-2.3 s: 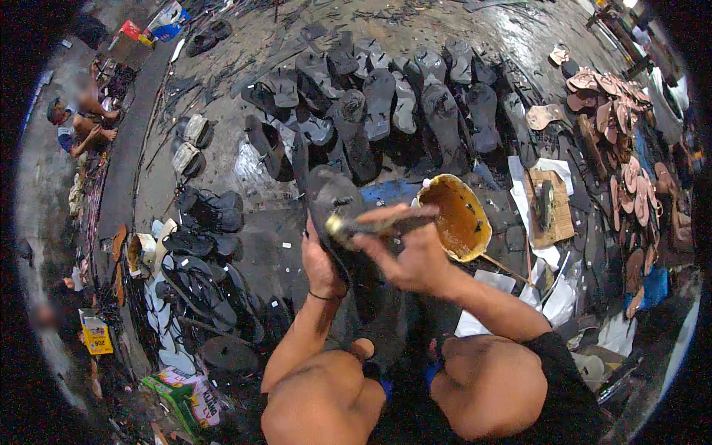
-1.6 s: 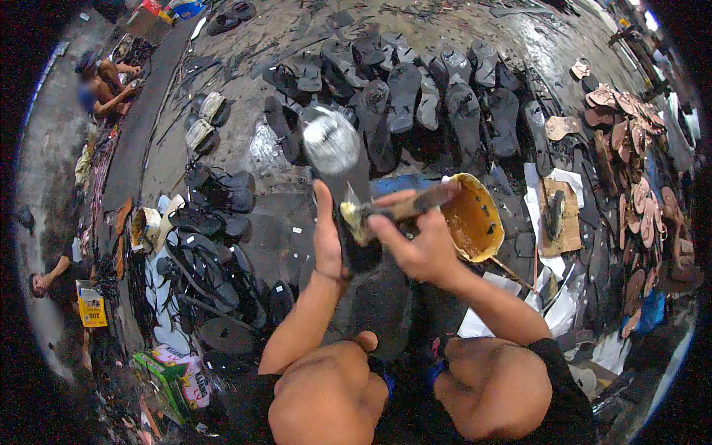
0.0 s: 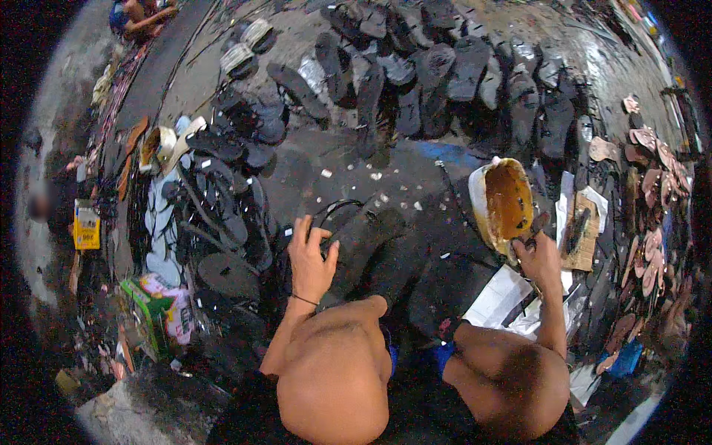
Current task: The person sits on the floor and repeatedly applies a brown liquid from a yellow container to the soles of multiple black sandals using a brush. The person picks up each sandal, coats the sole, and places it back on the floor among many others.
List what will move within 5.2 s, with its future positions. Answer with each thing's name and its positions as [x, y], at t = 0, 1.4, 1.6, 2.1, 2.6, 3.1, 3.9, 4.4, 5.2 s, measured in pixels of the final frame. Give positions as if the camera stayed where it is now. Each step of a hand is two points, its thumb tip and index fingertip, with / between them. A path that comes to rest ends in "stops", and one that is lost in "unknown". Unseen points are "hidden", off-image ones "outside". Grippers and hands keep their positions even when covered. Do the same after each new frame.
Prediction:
wooden-handled brush: [532, 236] [493, 163] [498, 155] [524, 163] [504, 161] [511, 165] [516, 197] [564, 209] [497, 219]
black sandal: [354, 247] [428, 207] [440, 207] [393, 230] [414, 130] [414, 131] [420, 79] hidden hidden
black sandal: hidden hidden hidden hidden hidden hidden [267, 215] [267, 215] [373, 205]
left hand: [337, 250]/[329, 234] [408, 171]/[434, 176] [415, 173]/[440, 178] [366, 194]/[400, 211] [378, 112]/[432, 126] [375, 110]/[417, 124] [400, 76]/[418, 71] [345, 281]/[338, 272] [382, 190]/[375, 176]
right hand: [521, 234]/[533, 233] [477, 177]/[484, 163] [482, 162]/[489, 149] [519, 159]/[508, 154] [474, 167]/[478, 160] [494, 168]/[497, 163] [501, 196]/[503, 188] [550, 206]/[553, 204] [484, 227]/[488, 212]

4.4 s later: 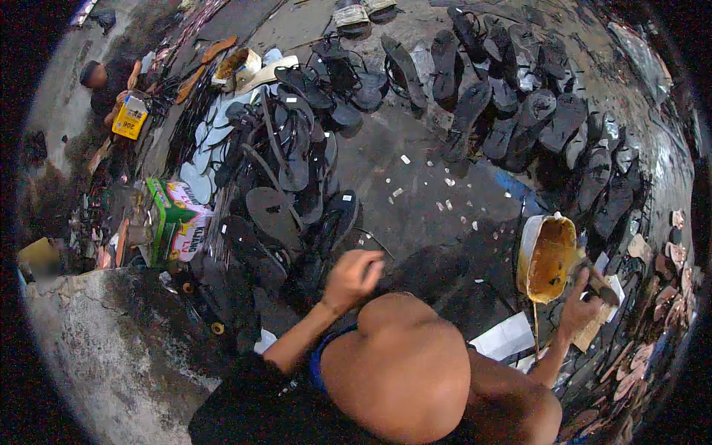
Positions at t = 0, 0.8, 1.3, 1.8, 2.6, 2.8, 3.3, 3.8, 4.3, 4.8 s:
wooden-handled brush: [593, 279] [542, 263] [559, 197] [569, 218] [535, 215] [538, 206] [567, 178] [594, 212] [562, 290] [566, 305]
black sandal: [332, 228] [430, 206] [469, 206] [433, 234] [464, 148] [468, 147] [554, 124] [577, 91] stops
left hand: [381, 267]/[378, 256] [447, 196]/[443, 181] [463, 181]/[478, 188] [423, 205]/[450, 226] [472, 134]/[503, 164] [490, 142]/[514, 178] [456, 142]/[480, 148] [390, 133]/[383, 112] [313, 35]/[320, 24] [395, 262]/[415, 233]
right hand: [583, 271]/[586, 271] [529, 266]/[536, 254] [544, 191]/[548, 185] [571, 211]/[559, 203] [520, 215]/[524, 206] [521, 206]/[526, 198] [563, 164]/[556, 167] [590, 208]/[593, 207] [554, 285]/[563, 282] [560, 308]/[556, 303]

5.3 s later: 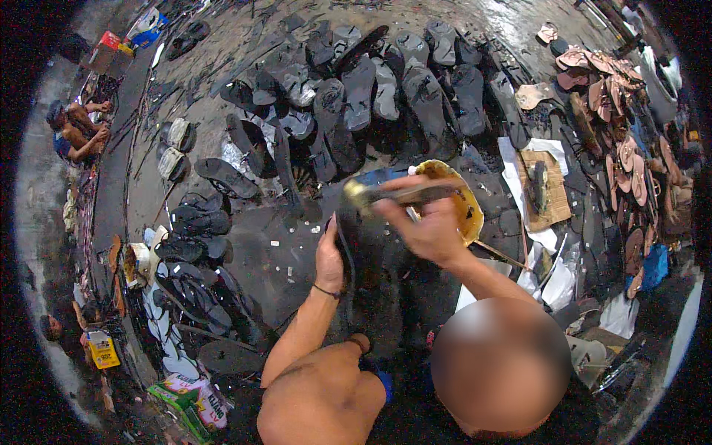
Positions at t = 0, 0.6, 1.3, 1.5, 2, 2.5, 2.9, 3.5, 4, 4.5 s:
wooden-handled brush: [398, 195] [408, 168] [359, 217] [374, 180] [407, 169] [387, 186] [406, 125] [482, 225] [486, 256] [409, 196]
black sandal: [365, 256] [347, 225] [318, 193] [323, 191] [297, 193] [341, 125] [385, 60] stops
black sandal: hidden hidden hidden hidden hidden hidden hidden [201, 212] [356, 276] [383, 259]
left hand: [332, 219]/[353, 210] [326, 212]/[346, 200] [291, 192]/[341, 187] [286, 188]/[336, 180] [269, 188]/[310, 172] [302, 174]/[332, 161] [305, 239]/[299, 227] [210, 215]/[208, 199] [350, 325]/[342, 297] [402, 275]/[397, 245]
right hand: [382, 207]/[387, 189] [384, 173]/[390, 163] [351, 221]/[353, 212] [354, 195]/[358, 185] [387, 176]/[392, 173] [368, 184]/[369, 189] [406, 106]/[406, 114] [470, 226]/[479, 219] [475, 262]/[489, 255] [393, 213]/[397, 194]

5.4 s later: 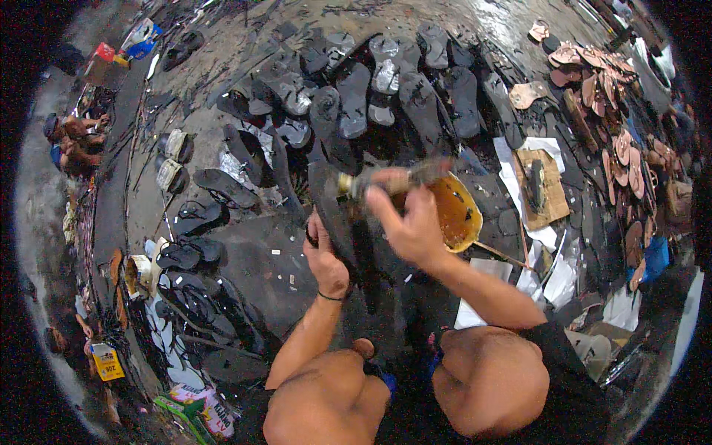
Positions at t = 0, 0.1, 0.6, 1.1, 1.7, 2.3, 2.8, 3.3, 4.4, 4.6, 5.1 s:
wooden-handled brush: [392, 179] [358, 228] [398, 183] [392, 195] [403, 210] [493, 209] [481, 236] [438, 236] [396, 206] [391, 208] [385, 208]
black sandal: [336, 222] [348, 245] [298, 200] [298, 199] [328, 187] [293, 155] stops
black sandal: [200, 216] [200, 216] [200, 216] [200, 216] [200, 216] [192, 222] [315, 277] [342, 223] [366, 228] [347, 213] [313, 188]
left hand: [314, 222]/[331, 211] [316, 233]/[345, 231] [277, 201]/[323, 191] [260, 200]/[305, 191] [305, 182]/[338, 178] [224, 208]/[221, 200] [323, 316]/[323, 287] [370, 240]/[349, 213] [333, 218]/[348, 211] [327, 217]/[350, 213] [288, 193]/[332, 187]
right hand: [368, 195]/[371, 181] [350, 244]/[344, 232] [377, 195]/[383, 184] [377, 204]/[381, 194] [391, 221]/[390, 212] [478, 221]/[484, 210] [473, 249]/[484, 243] [433, 246]/[432, 230] [377, 223]/[378, 203] [377, 217]/[371, 207] [378, 219]/[382, 205]

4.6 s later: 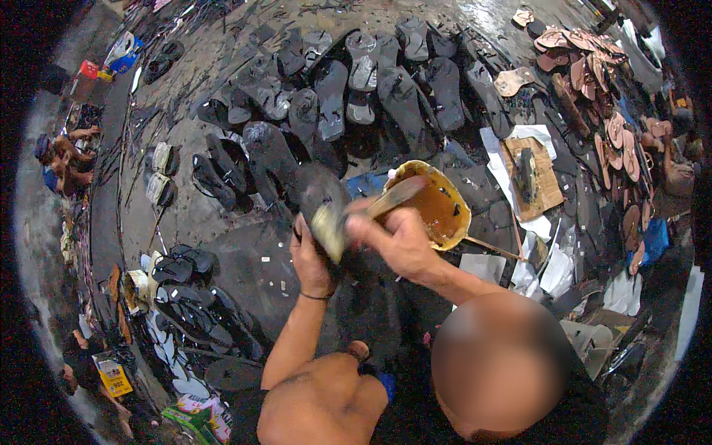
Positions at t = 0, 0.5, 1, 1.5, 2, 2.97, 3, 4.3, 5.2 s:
wooden-handled brush: [367, 212] [362, 213] [361, 204] [381, 229] [448, 106] [468, 230] [465, 228] [354, 207] [349, 194]
black sandal: [325, 220] [288, 198] [285, 203] [312, 171] [415, 81] stops
black sandal: hidden hidden hidden hidden hidden [323, 284] [325, 284] [307, 232] [313, 205]
left hand: [306, 225]/[329, 218] [265, 205]/[308, 195] [252, 212]/[293, 200] [291, 185]/[329, 173] [333, 260]/[331, 247] [310, 330]/[303, 297] [328, 334]/[323, 303] [293, 238]/[302, 222] [275, 211]/[316, 200]
right hand: [352, 223]/[347, 213] [356, 224]/[359, 209] [353, 215]/[356, 200] [366, 233]/[368, 230] [441, 88]/[448, 95] [461, 235]/[467, 222] [455, 237]/[462, 223] [337, 219]/[339, 207] [331, 213]/[335, 199]

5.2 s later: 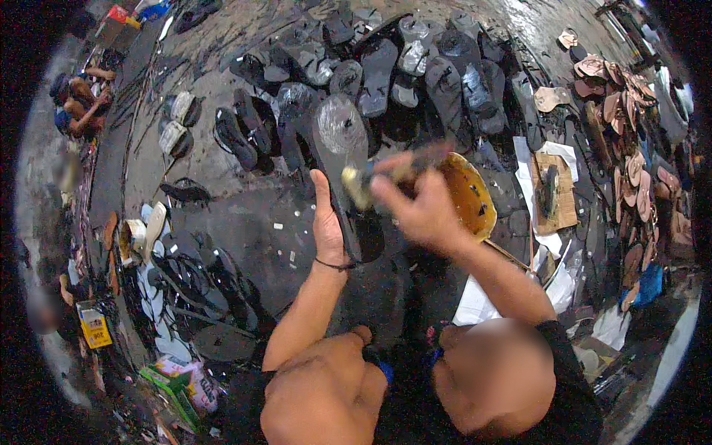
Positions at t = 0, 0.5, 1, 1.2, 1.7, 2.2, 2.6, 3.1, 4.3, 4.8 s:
wooden-handled brush: [394, 171] [364, 223] [480, 191] [501, 201] [498, 263] [468, 203] [389, 204] [377, 206] [398, 193] [442, 174]
black sandal: [347, 176] [305, 195] [266, 166] stops
black sandal: [186, 191] [186, 191] [186, 186] [170, 201] [346, 263] [359, 236] [359, 216] [360, 231] [322, 175] [352, 131]
left hand: [305, 175]/[350, 172] [273, 196]/[304, 183] [223, 176]/[194, 189] [185, 201]/[173, 213] [318, 306]/[299, 286] [375, 223]/[362, 204] [328, 203]/[354, 197] [316, 206]/[354, 206] [285, 171]/[320, 163] [328, 129]/[355, 128]
right hand: [373, 187]/[377, 174] [354, 240]/[355, 224] [476, 192]/[483, 183] [483, 208]/[492, 198] [490, 284]/[498, 274] [451, 212]/[452, 191] [379, 213]/[377, 198] [366, 220]/[361, 210] [380, 205]/[383, 194] [424, 183]/[423, 171]

